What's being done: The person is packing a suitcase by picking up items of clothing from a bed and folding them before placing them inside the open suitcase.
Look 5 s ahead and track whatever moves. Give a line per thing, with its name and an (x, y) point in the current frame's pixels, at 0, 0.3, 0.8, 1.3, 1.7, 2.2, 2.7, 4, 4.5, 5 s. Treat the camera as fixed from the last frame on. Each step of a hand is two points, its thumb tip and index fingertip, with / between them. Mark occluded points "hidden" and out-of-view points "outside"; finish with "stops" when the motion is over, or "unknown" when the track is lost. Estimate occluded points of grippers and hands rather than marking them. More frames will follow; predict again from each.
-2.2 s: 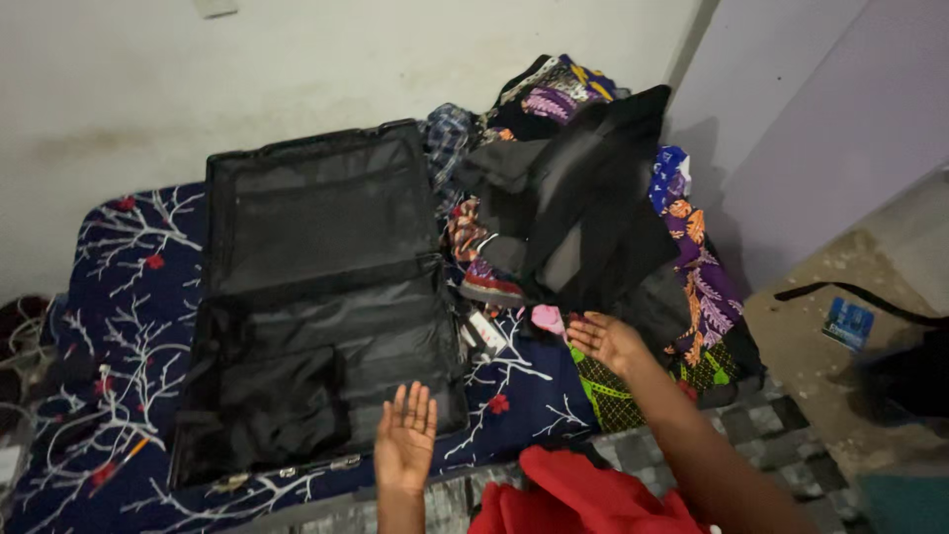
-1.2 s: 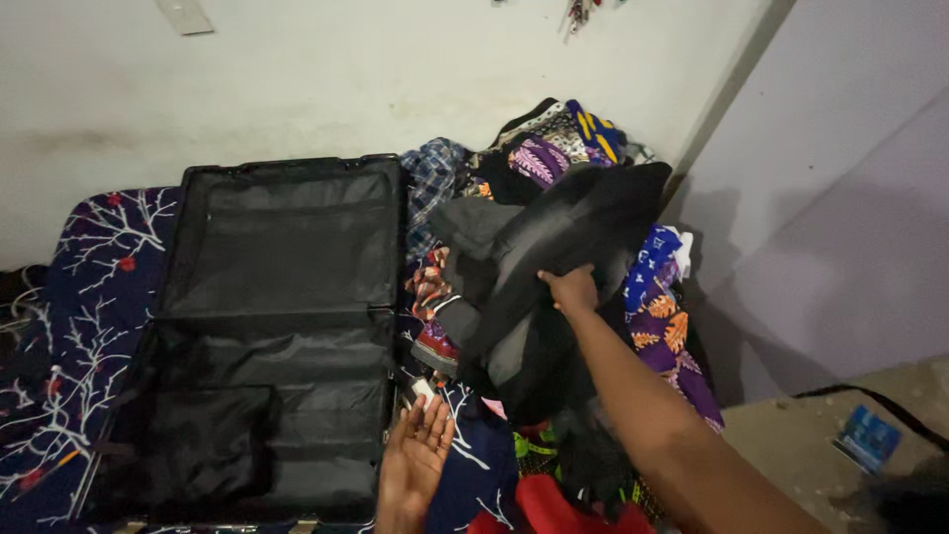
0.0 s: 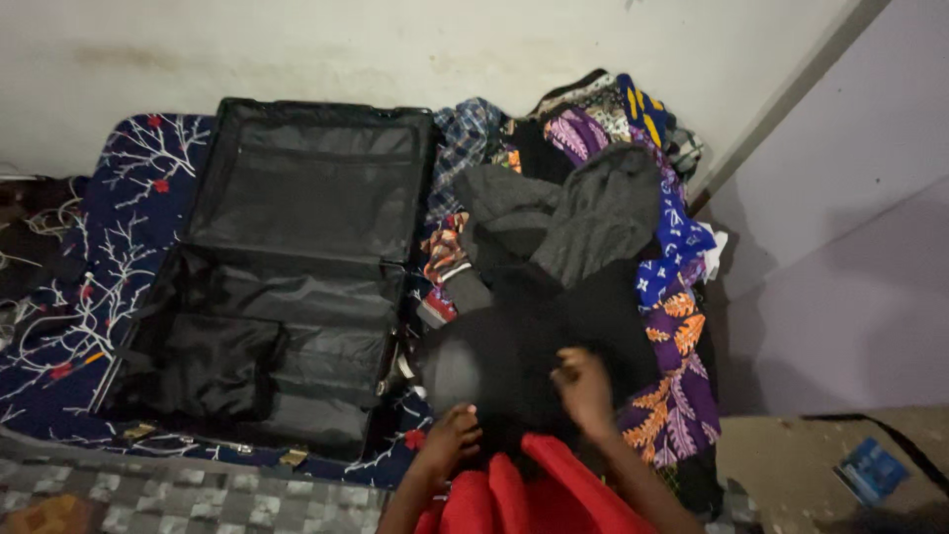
black faded jeans: (534, 353) (529, 367) (529, 366) (530, 369) (523, 369) (509, 360) (458, 372) (455, 362) (489, 385) (469, 368)
left hand: (464, 416)/(467, 403) (461, 412)/(472, 402) (452, 402)/(462, 397) (461, 358)/(445, 322) (476, 388)/(465, 377) (449, 404)/(440, 384) (374, 342)/(359, 335) (652, 465)/(666, 449) (381, 351)/(333, 269) (411, 306)/(393, 209)
right hand: (545, 376)/(553, 367) (551, 385)/(561, 360) (533, 388)/(546, 377) (475, 404)/(475, 393) (504, 405)/(498, 380) (519, 392)/(484, 372) (489, 346)/(490, 340) (382, 347)/(379, 324) (459, 342)/(459, 319) (486, 367)/(476, 350)

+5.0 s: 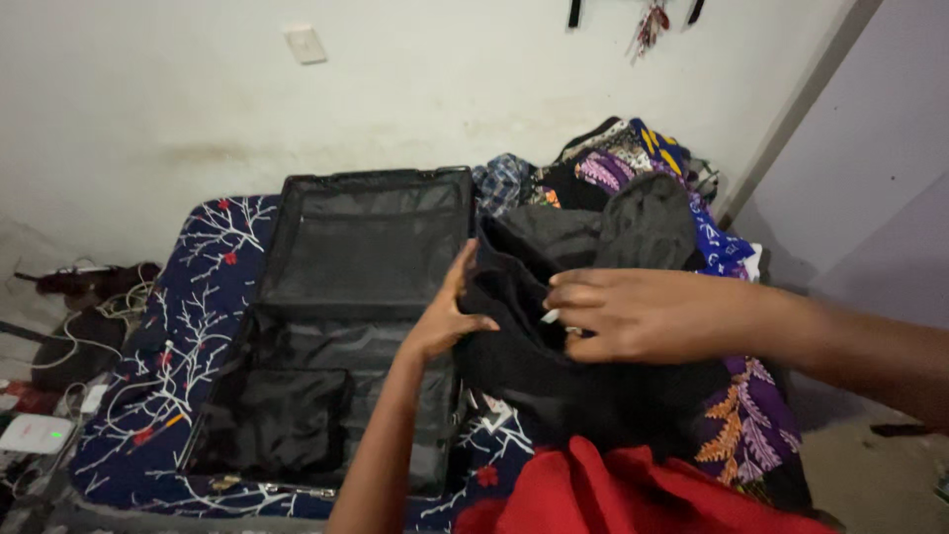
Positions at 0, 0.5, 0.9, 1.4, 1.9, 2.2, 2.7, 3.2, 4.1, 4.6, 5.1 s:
black faded jeans: (571, 371) (600, 318) (612, 299) (619, 302) (613, 297) (614, 272) (626, 254) (622, 241) (629, 202) (623, 242) (582, 256)
left hand: (495, 329)/(471, 242) (537, 278)/(518, 225) (540, 236)/(527, 211) (580, 226)/(559, 199) (546, 236)/(511, 198) (535, 265)/(506, 231) (528, 278)/(492, 258) (517, 290)/(495, 269) (496, 341)/(463, 324) (512, 407)/(496, 400) (500, 345)/(487, 334)
right hand: (601, 354)/(589, 340) (686, 235)/(658, 220) (730, 222)/(720, 202) (613, 251)/(600, 129) (600, 199)/(612, 153) (643, 142)/(648, 96) (660, 82)/(676, 44) (664, 46)/(678, 2) outside (729, 58)/(754, 35) (648, 103)/(682, 44)

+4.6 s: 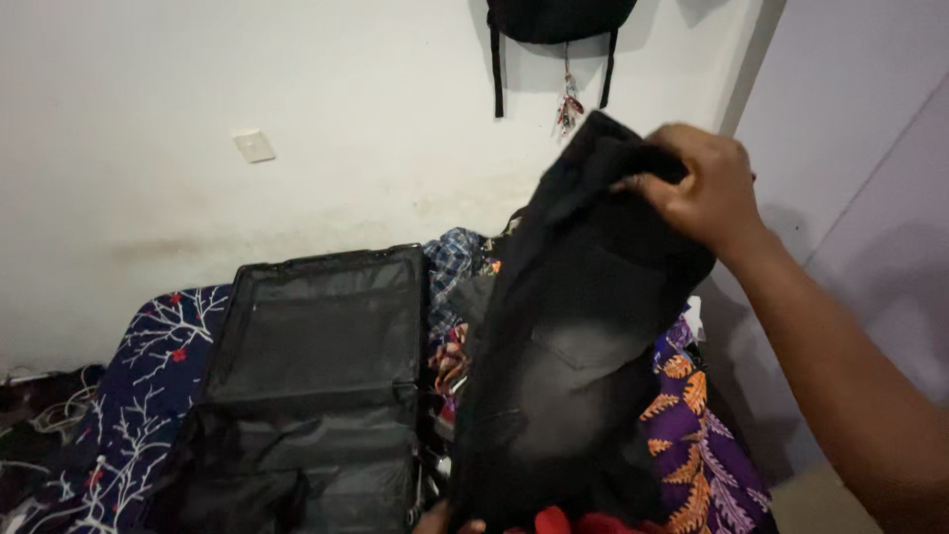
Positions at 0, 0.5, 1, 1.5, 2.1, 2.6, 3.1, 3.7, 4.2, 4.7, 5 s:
black faded jeans: (575, 334) (544, 344) (537, 369) (571, 387) (563, 389) (561, 379) (510, 391) (531, 373) (523, 417) (519, 472) (515, 520)
left hand: (487, 512)/(471, 504) (471, 441)/(458, 428) (488, 450)/(471, 432) (508, 380)/(505, 374) (533, 430)/(493, 422) outside outside/(385, 525) (519, 500)/(532, 488) (418, 527)/(455, 508) outside outside
right hand: (633, 179)/(651, 160) (588, 199)/(609, 150) (573, 533)/(573, 522) (604, 478)/(576, 495) (628, 453)/(603, 451) (603, 394)/(581, 393) (523, 375)/(509, 369) (539, 382)/(519, 378) (597, 399)/(571, 399) outside/(573, 523) outside

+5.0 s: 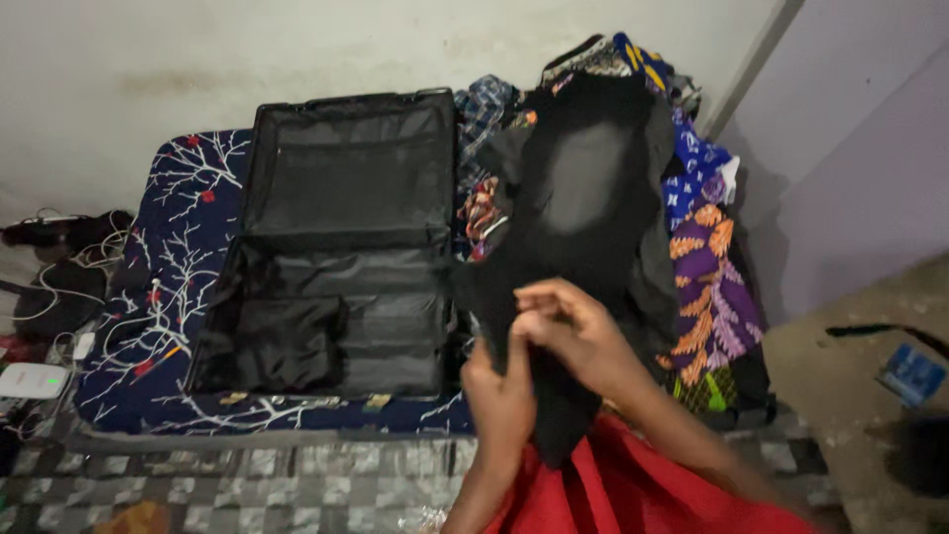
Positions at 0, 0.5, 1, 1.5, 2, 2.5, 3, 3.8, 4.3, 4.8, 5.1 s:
black faded jeans: (564, 252) (545, 310) (548, 329) (545, 328) (542, 328) (541, 323) (539, 311) (540, 260) (566, 194) (602, 113) (590, 156)
left hand: (514, 328)/(510, 327) (509, 415)/(511, 376) (493, 403)/(497, 411) (492, 442)/(503, 443) (483, 439)/(492, 453) (478, 437)/(483, 464) (474, 428)/(472, 410) (421, 344)/(434, 343) (456, 198)/(470, 195) outside (563, 96)/(565, 102)
right hand: (528, 321)/(523, 295) (513, 392)/(522, 397) (577, 373)/(592, 391) (497, 461)/(490, 422) (489, 462)/(478, 421) (497, 460)/(469, 417) (473, 481)/(462, 409) (583, 343)/(541, 309) (574, 312)/(564, 285) (609, 232)/(612, 233) (616, 229)/(613, 244)

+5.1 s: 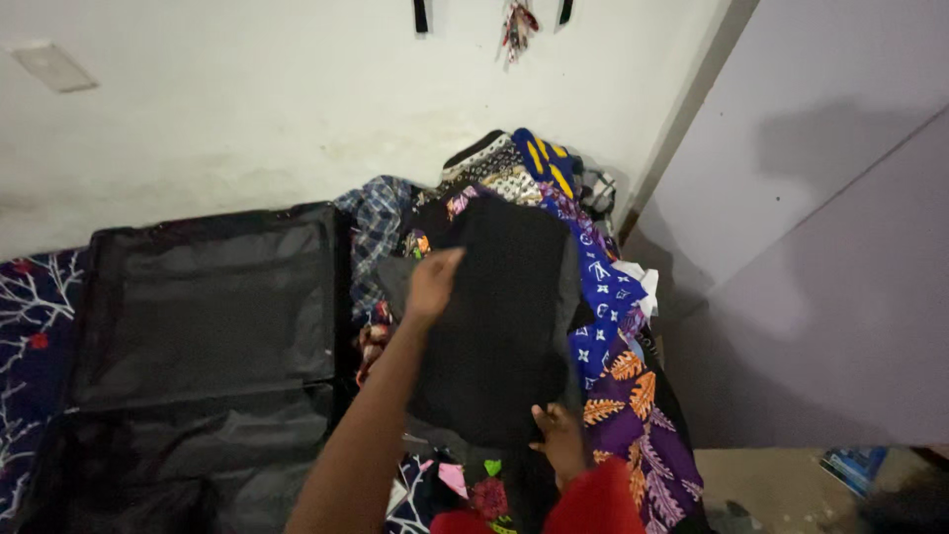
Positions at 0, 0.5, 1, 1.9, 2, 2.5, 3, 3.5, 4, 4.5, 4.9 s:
black faded jeans: (497, 319) (492, 322) (500, 362) (495, 364) (498, 364) (495, 364) (497, 358) (484, 355) (482, 401) (487, 432) (462, 306)
left hand: (456, 259)/(461, 259) (409, 390)/(403, 391) (430, 477)/(431, 483) (448, 418)/(439, 422) (447, 411)/(439, 414) (444, 397)/(426, 403) (440, 382)/(422, 379) (429, 372)/(416, 375) (405, 417)/(408, 437) (446, 442)/(474, 452) (365, 281)/(376, 276)
right hand: (535, 406)/(535, 412) (522, 452)/(530, 426) (568, 462)/(586, 445) (543, 361)/(574, 352) (537, 337)/(569, 331) (499, 259)/(523, 243) (513, 265)/(534, 247) (518, 354)/(553, 342) (518, 410)/(567, 399) (517, 454)/(538, 416) (526, 297)/(540, 280)

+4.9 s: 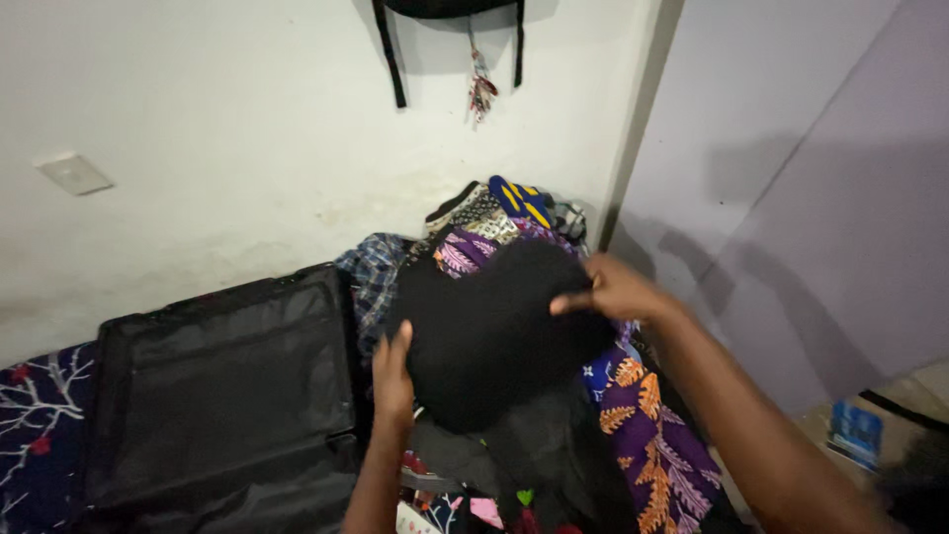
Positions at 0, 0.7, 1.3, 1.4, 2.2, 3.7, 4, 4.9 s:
black faded jeans: (497, 334) (536, 368) (530, 374) (533, 385) (536, 395) (530, 509) outside outside
left hand: (406, 327)/(409, 323) (488, 410)/(463, 400) (498, 418)/(465, 413) (493, 431)/(469, 426) (489, 408)/(469, 428) outside outside outside
right hand: (555, 314)/(560, 298) (599, 421)/(592, 401) (576, 376)/(587, 361) (574, 388)/(590, 366) (595, 400)/(603, 409) (598, 505)/(592, 511) (585, 526)/(579, 524) outside

